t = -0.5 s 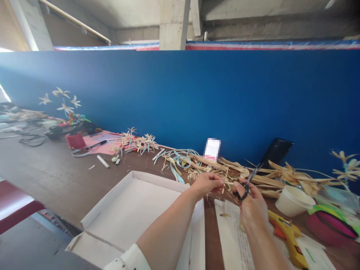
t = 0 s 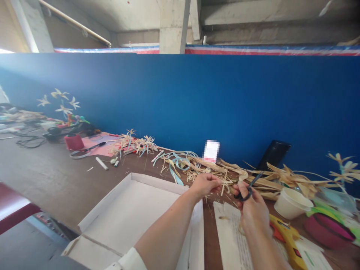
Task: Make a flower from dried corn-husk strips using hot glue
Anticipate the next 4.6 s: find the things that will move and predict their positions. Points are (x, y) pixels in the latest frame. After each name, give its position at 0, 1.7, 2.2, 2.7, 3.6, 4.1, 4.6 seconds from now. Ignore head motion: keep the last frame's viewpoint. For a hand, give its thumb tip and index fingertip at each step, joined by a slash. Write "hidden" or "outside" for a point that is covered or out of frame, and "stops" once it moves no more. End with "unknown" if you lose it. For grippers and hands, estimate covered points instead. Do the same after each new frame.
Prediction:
black scissors: (246, 191) (254, 190) (266, 205) (281, 223) (231, 207) (207, 199) hidden
yellow hot glue gun: (289, 237) (263, 219) (272, 228) (281, 238) (284, 232) stops
small folded corn-husk strip: (224, 181) (220, 177) (219, 176) (231, 204) (210, 167) (215, 172) (214, 172)
left hand: (223, 181)/(221, 183) (219, 177)/(217, 181) (217, 177)/(216, 180) (229, 203)/(227, 205) (208, 167)/(208, 169) (212, 173)/(213, 174) (211, 174)/(212, 175)
right hand: (238, 183)/(242, 181) (243, 191)/(249, 184) unknown

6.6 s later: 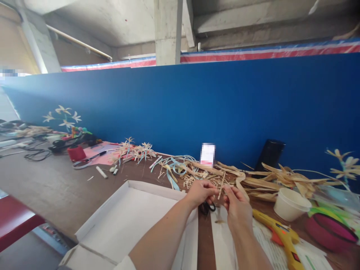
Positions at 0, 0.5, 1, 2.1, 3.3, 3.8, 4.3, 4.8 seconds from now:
small folded corn-husk strip: (221, 190) (222, 192) (221, 189) (221, 190) (212, 177) (211, 175) (217, 179) (221, 193)
thin wooden stick: (222, 183) (222, 183) (222, 183) (222, 183) hidden (230, 172) (240, 166) (250, 170)
left hand: (221, 190)/(216, 191) (222, 192)/(220, 195) (221, 192)/(219, 193) (221, 192)/(219, 191) (208, 180)/(209, 182) (208, 180)/(209, 183) (214, 182)/(213, 187) (218, 195)/(216, 196)
right hand: (225, 185)/(226, 186) (225, 185)/(224, 186) (223, 185)/(223, 185) (224, 185)/(224, 185) (218, 182)/(223, 182) (240, 169)/(242, 166) (225, 185)/(224, 180) (227, 184)/(229, 183)

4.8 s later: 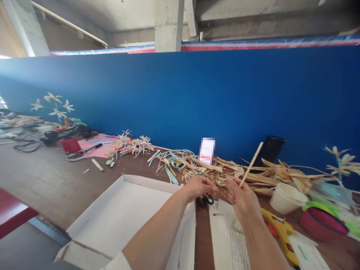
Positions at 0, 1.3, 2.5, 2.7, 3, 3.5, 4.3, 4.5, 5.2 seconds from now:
small folded corn-husk strip: (220, 187) (221, 184) (222, 185) (222, 184) (221, 184) (213, 175) (215, 178) stops
thin wooden stick: (251, 165) (243, 166) (247, 169) (247, 169) (235, 171) (218, 173) (214, 178) stops
left hand: (217, 190)/(215, 190) (220, 188)/(219, 187) (221, 191)/(218, 184) (220, 187)/(217, 186) (217, 183)/(218, 184) (212, 176)/(213, 178) (215, 179)/(214, 182) (215, 180)/(213, 182) (212, 182)/(212, 183)
right hand: (227, 178)/(229, 178) (225, 182)/(224, 182) (226, 180)/(230, 187) (226, 180)/(229, 187) unknown

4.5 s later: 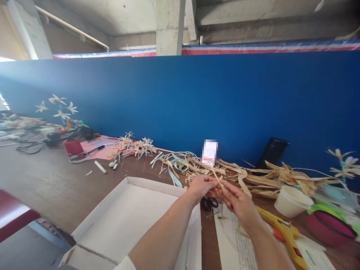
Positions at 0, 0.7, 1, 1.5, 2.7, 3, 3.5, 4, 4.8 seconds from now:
small folded corn-husk strip: (219, 181) (219, 181) (219, 183) (221, 184) (212, 175) (211, 174) (212, 175) (214, 176) (215, 180)
left hand: (219, 183)/(218, 184) (216, 184)/(216, 185) (216, 186)/(216, 187) (216, 188)/(216, 189) (209, 179)/(211, 180) (208, 177)/(209, 178) (208, 178)/(210, 178) (211, 179)/(212, 180) (213, 183)/(214, 183)
right hand: (223, 187)/(220, 179) (222, 189)/(219, 178) (221, 189)/(215, 182) (232, 193)/(227, 180) unknown

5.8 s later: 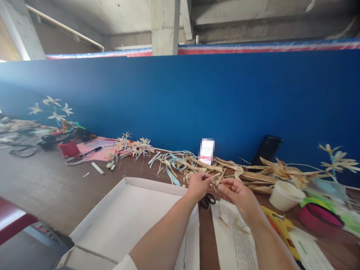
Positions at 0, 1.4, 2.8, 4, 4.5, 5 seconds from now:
small folded corn-husk strip: (214, 177) (222, 184) stops
thin husk tying thread: (218, 185) (231, 187) (225, 186) (222, 188) stops
left hand: (213, 178)/(213, 180) (218, 187)/(220, 186) (217, 189)/(222, 187) (222, 190)/(222, 185) (225, 189)/(224, 189) (226, 188)/(223, 190)
right hand: (221, 185)/(221, 182) (239, 178)/(239, 179) (229, 180)/(228, 180) (226, 182)/(224, 183) (227, 182)/(225, 185) (227, 182)/(225, 187)

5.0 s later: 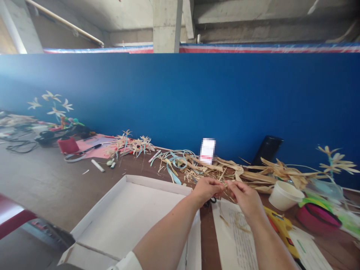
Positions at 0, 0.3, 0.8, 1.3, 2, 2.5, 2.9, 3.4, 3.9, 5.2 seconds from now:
right hand: (228, 182)/(226, 186) (229, 182)/(226, 184) (229, 182)/(226, 182) (228, 182)/(225, 182) (230, 182)/(227, 179) (229, 182)/(227, 179) (229, 181)/(226, 179) (229, 181)/(226, 180) (228, 181)/(225, 179) (291, 170)/(286, 165)

